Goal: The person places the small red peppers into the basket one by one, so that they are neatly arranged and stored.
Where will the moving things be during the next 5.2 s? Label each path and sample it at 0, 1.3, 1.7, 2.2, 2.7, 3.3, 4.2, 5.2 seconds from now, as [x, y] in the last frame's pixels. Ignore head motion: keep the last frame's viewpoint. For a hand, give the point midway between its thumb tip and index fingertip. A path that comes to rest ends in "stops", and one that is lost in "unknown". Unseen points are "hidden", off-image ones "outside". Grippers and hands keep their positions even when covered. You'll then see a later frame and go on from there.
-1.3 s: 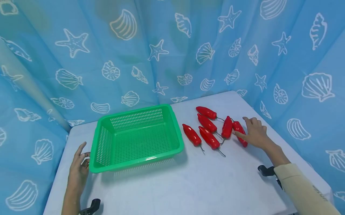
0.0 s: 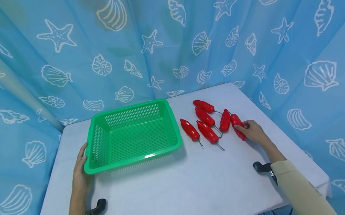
small red pepper: [238, 127] [233, 122] [225, 120] [212, 114] [193, 114] [172, 114] [147, 123] [121, 133]
right hand: [239, 126] [235, 119] [226, 117] [213, 112] [195, 112] [176, 113] [151, 119] [125, 130]

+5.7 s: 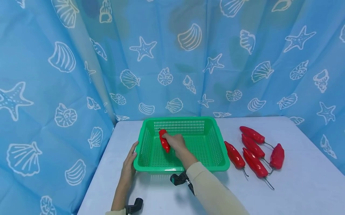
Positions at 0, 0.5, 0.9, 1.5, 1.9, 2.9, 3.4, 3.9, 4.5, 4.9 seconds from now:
small red pepper: [164, 141] [157, 144] [155, 148] [154, 152] stops
right hand: [168, 138] [162, 140] [162, 143] [160, 148] [160, 147] [172, 147] [178, 145] [188, 143] [199, 143] [206, 141]

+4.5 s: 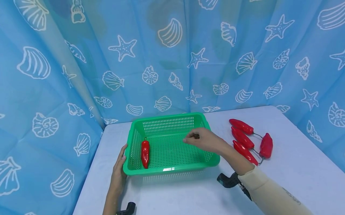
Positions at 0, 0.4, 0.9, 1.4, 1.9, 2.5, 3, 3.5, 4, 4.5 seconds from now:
right hand: [187, 140] [194, 138] [203, 138] [211, 137] [218, 137] [226, 142] [228, 144] [227, 147] [226, 149] [225, 151]

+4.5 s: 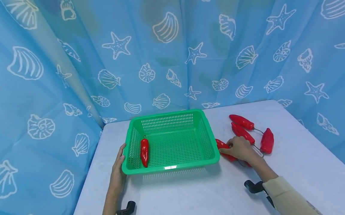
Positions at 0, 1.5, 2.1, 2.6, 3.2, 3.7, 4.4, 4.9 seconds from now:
small red pepper: [226, 150] [217, 135] [201, 131] [188, 136] [175, 139] [168, 141] [159, 143] [157, 144]
right hand: [225, 148] [219, 135] [205, 131] [193, 135] [180, 138] [174, 141] [165, 142] [163, 142]

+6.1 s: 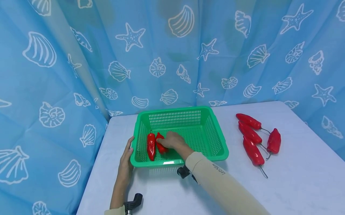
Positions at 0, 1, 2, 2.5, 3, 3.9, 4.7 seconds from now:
right hand: [165, 142] [177, 138] [208, 132] [227, 135] [242, 143] [257, 148] [256, 152]

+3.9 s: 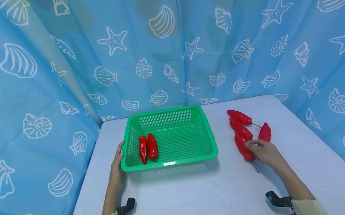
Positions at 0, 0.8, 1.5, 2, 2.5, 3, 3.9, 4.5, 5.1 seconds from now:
small red pepper: [244, 148] [243, 147] [244, 145] [241, 142] [236, 137] [227, 132] [192, 132] [177, 134] [167, 136]
right hand: [247, 144] [247, 148] [247, 147] [244, 143] [239, 138] [229, 133] [198, 131] [183, 134] [174, 136]

